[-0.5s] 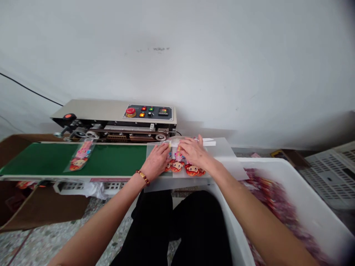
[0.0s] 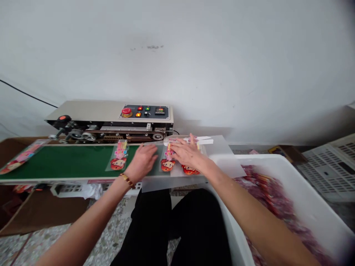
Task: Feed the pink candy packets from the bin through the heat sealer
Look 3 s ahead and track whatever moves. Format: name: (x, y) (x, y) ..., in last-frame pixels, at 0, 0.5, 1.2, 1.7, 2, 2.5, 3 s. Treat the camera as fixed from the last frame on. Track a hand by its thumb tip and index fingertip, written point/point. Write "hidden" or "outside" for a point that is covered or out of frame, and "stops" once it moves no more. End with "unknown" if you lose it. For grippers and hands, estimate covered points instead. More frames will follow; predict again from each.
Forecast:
pink candy packet: (168, 157) (170, 155) (169, 154) (154, 156) (128, 154) (78, 155) (78, 155)
pink candy packet: (189, 160) (189, 160) (189, 160) (187, 161) (173, 156) (165, 157) (134, 156)
pink candy packet: hidden (196, 160) (196, 160) (196, 160) (196, 160) (195, 158) (183, 160)
left hand: (154, 155)/(157, 149) (172, 162)/(175, 150) (173, 162)/(174, 151) (160, 158)/(163, 149) (148, 155)/(150, 149) (166, 161)/(170, 149) (140, 159)/(142, 148)
right hand: (173, 152)/(169, 151) (175, 141)/(169, 143) (175, 142)/(168, 144) (189, 156)/(182, 152) (174, 153)/(167, 149) (194, 154)/(189, 151) (179, 157)/(175, 155)

